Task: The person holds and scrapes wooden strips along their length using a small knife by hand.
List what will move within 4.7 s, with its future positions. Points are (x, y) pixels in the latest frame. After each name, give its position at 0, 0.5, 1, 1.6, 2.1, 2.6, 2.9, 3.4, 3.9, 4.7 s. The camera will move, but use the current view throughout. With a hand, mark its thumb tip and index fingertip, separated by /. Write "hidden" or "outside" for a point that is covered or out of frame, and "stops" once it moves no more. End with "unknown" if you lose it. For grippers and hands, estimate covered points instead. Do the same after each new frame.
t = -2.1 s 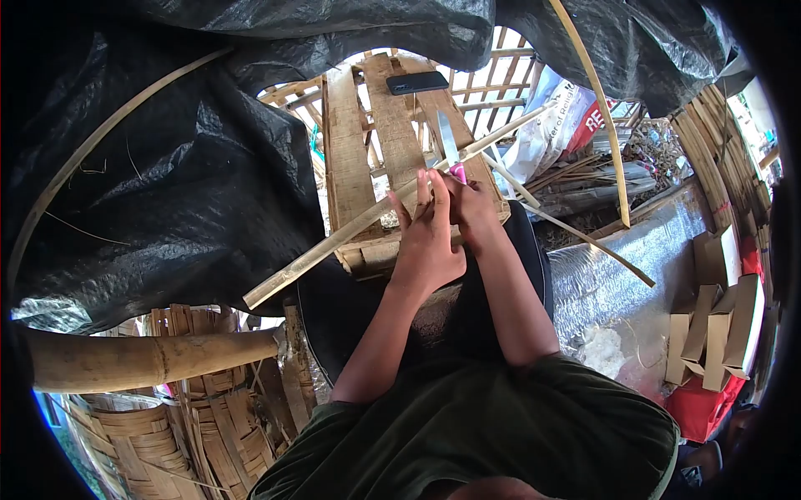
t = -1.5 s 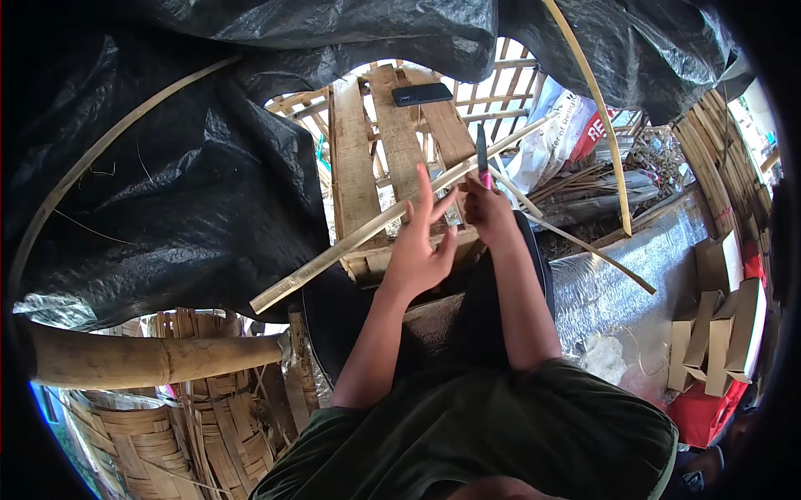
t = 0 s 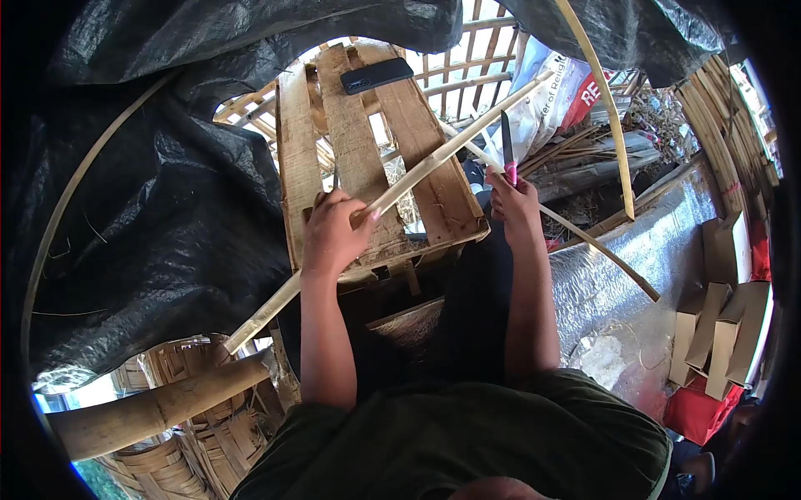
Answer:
small knife with pink handle: (508, 151) (500, 154) (489, 147) (479, 136) (553, 111) (476, 147) (473, 145) (537, 125) (515, 152) (475, 200)
left hand: (376, 216)/(361, 210) (354, 238)/(337, 236) (358, 225)/(345, 224) stops
right hand: (490, 169)/(492, 183) (498, 167)/(494, 182) (496, 148)/(496, 168) (494, 138)/(501, 156) (532, 116)/(526, 126) (498, 142)/(504, 160) (490, 151)/(495, 166) (531, 137)/(531, 146) (535, 136)/(531, 150) (483, 183)/(497, 193)

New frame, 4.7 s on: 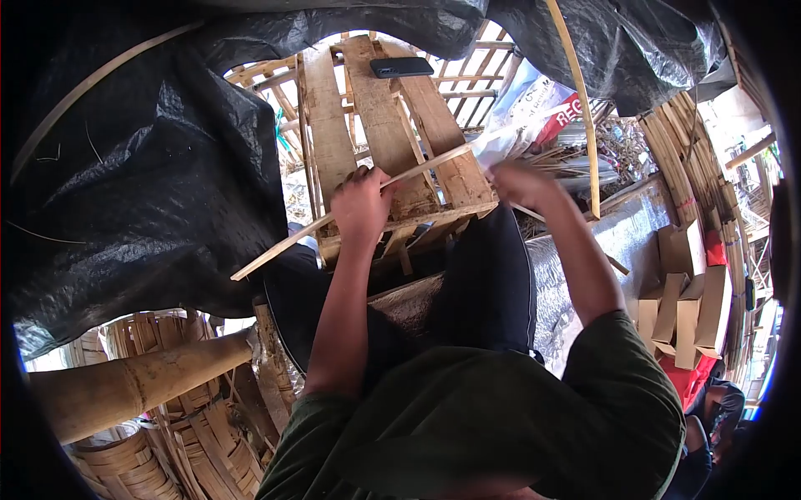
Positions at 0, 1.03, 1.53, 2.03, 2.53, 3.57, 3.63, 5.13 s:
small knife with pink handle: (491, 175) (481, 132) (493, 135) (514, 125) (479, 136) (492, 129) (510, 132) (499, 135)
long pale bamboo strip: (412, 172) (412, 172) (423, 168) (429, 165) stops
right hand: (499, 162)/(508, 171) (492, 135)/(497, 151) (496, 137)/(499, 153) (510, 132)/(513, 152) (495, 141)/(501, 150) (499, 139)/(502, 147) (513, 135)/(510, 148) (506, 137)/(508, 156)

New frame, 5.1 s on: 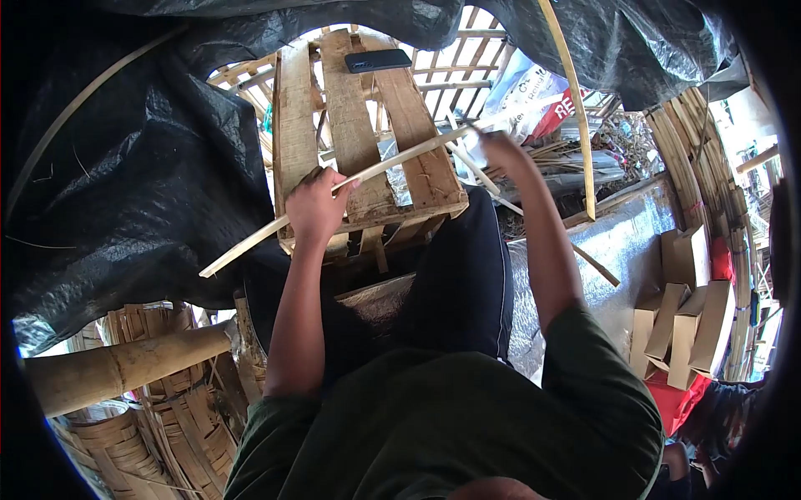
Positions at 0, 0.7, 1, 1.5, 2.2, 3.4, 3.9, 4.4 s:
small knife with pink handle: (476, 129) (439, 133) (421, 139) (435, 139) (433, 140) (418, 152) (361, 160) (339, 176)
right hand: (482, 131)/(487, 152) (448, 137)/(460, 145) (436, 141)/(451, 159) (439, 141)/(451, 160) (445, 144)/(457, 170) (436, 170)/(435, 183) (357, 188)/(378, 195) (341, 212)/(362, 205)

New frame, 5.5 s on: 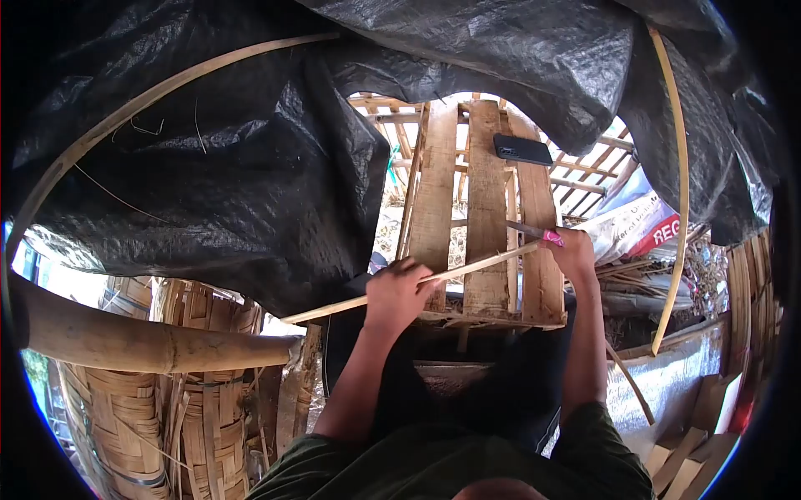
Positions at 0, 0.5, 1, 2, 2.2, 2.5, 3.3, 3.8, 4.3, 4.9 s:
small knife with pink handle: (538, 232) (565, 203) (570, 230) (558, 258) (555, 265) (547, 284) (573, 222) (564, 222) (560, 230) (539, 228)
long pale bamboo strip: (476, 266) (481, 251) (501, 241) (499, 241) (499, 241) (499, 241) (505, 247) (498, 250) stops
left hand: (438, 282)/(425, 279) (407, 285)/(395, 283) (433, 265)/(430, 244) (413, 258)/(406, 226) (413, 256)/(408, 226) (406, 255)/(392, 220) (429, 293)/(425, 286) stops
right hand: (543, 242)/(552, 240) (563, 215)/(571, 215) (580, 249)/(580, 245) (563, 284)/(562, 281) (562, 293)/(562, 288) (554, 311)/(554, 308) (572, 231)/(572, 244) (559, 228)/(562, 246) (553, 231)/(556, 249) (550, 236)/(559, 256)

